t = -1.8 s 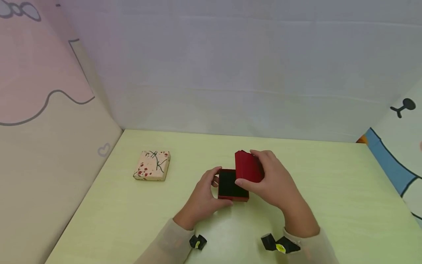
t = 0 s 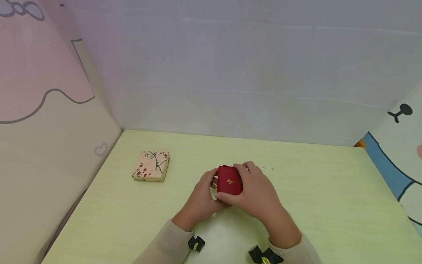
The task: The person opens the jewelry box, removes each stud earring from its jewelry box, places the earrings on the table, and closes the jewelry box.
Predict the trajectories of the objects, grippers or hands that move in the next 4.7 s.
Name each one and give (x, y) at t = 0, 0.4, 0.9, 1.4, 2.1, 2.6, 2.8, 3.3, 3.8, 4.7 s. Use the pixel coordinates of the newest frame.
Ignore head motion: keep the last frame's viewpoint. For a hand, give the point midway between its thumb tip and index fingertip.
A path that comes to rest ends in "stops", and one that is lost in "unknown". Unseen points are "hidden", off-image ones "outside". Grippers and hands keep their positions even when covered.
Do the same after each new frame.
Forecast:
right hand: (225, 180) (224, 181) (225, 178) (226, 177) (236, 169) (236, 171) (236, 171) (234, 173) (233, 171) (233, 179)

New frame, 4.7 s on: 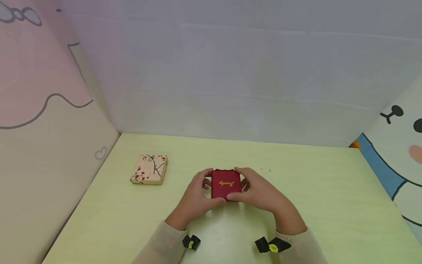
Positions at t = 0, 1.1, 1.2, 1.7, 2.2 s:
red jewelry box lid with gold lettering: (226, 183) (244, 177) (248, 172) (262, 151) (264, 146)
left hand: (219, 184) (239, 177) (244, 174) (257, 154) (256, 146)
right hand: (231, 181) (249, 177) (252, 173) (264, 153) (266, 148)

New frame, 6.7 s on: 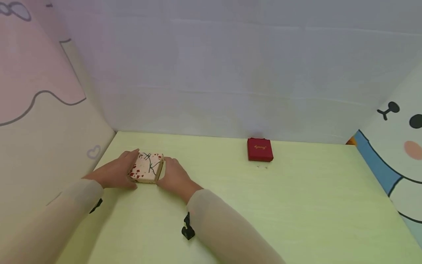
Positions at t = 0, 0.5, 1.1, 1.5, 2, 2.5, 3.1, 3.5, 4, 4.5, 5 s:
cream floral jewelry box lid: (146, 166) (147, 167) (156, 168) (177, 173) (202, 182) (217, 180) (220, 181) stops
left hand: (136, 168) (140, 168) (148, 171) (169, 175) (193, 183) (205, 181) (208, 183) stops
right hand: (158, 170) (156, 170) (164, 171) (183, 173) (206, 179) (219, 179) (222, 180) (221, 181) stops

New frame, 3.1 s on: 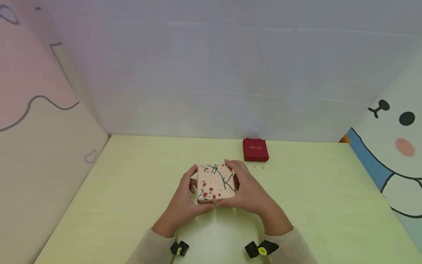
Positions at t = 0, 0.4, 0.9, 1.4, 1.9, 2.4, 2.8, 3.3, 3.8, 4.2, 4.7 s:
cream floral jewelry box lid: (216, 183) (216, 183) (218, 184) (218, 184) (218, 183) (218, 182) (218, 183) (218, 183) (220, 181) (222, 161) (220, 145)
cream jewelry box base with black insert: hidden hidden hidden hidden hidden (211, 203) (211, 204) (211, 203) (210, 202) (216, 189) (216, 188)
right hand: (218, 182) (217, 183) (217, 184) (215, 184) (215, 183) (215, 183) (215, 183) (215, 183) (216, 180) (221, 162) (219, 144)

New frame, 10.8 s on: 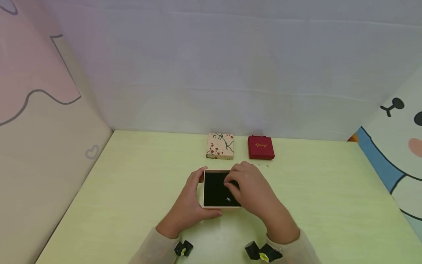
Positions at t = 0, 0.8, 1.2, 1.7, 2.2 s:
silver star stud earring: (225, 182) (226, 183) (228, 182) (234, 177) (246, 159)
right hand: (225, 186) (226, 187) (229, 186) (235, 179) (246, 162)

